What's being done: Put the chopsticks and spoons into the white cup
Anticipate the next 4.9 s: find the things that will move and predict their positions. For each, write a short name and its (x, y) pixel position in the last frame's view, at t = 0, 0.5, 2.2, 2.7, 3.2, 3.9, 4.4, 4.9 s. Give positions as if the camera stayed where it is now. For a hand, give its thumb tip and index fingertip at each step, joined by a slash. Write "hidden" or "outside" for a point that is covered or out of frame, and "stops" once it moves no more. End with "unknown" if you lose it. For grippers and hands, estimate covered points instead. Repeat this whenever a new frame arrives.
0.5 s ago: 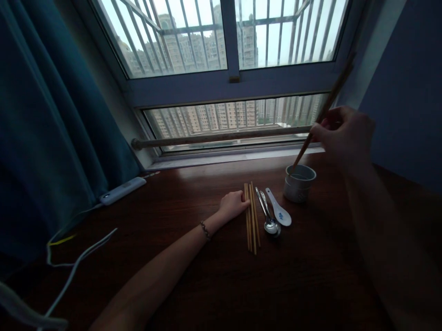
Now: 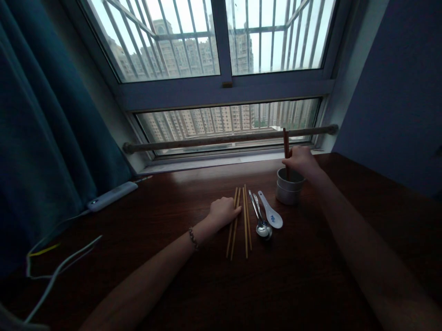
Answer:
pair of wooden chopsticks: (233, 223) (227, 226) (282, 154) (283, 158) stops
pair of wooden chopsticks: (247, 221) (247, 221) hidden hidden (300, 128) (296, 148) (298, 158) (298, 158)
white ceramic spoon: (271, 212) (271, 212) (271, 212) (271, 212) (271, 212) (271, 212) (271, 212) (278, 190)
left hand: (240, 208)/(231, 207) (237, 210)/(230, 210) (287, 158)/(279, 161) (237, 156)/(234, 159) (222, 186)/(222, 189) (229, 190)/(227, 194) (243, 201)/(238, 204) (244, 203)/(239, 206)

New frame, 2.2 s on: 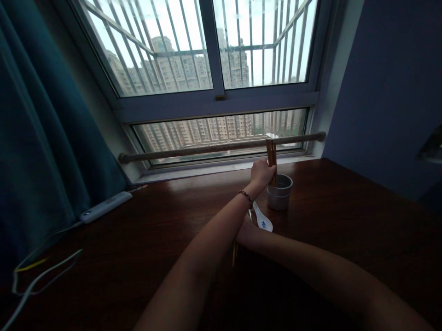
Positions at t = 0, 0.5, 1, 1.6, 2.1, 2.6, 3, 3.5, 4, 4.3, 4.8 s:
pair of wooden chopsticks: hidden hidden (281, 140) (283, 157) (283, 167) stops
white ceramic spoon: (261, 217) (261, 217) (261, 217) (261, 217) (261, 217) (263, 197) (265, 176) (293, 172) (293, 181) stops
metal spoon: (247, 223) (247, 223) (247, 223) (247, 223) (247, 223) (247, 223) (247, 223) (247, 223) (252, 221) (248, 225) (244, 205)
left hand: (275, 166)/(269, 168) (226, 166)/(224, 168) (214, 195)/(215, 197) (221, 198)/(220, 202) (234, 209)/(230, 212) (235, 211)/(231, 214) (238, 209)/(234, 211) (248, 203)/(242, 206) (250, 201)/(245, 203) (248, 203)/(244, 206) (240, 181)/(237, 187)

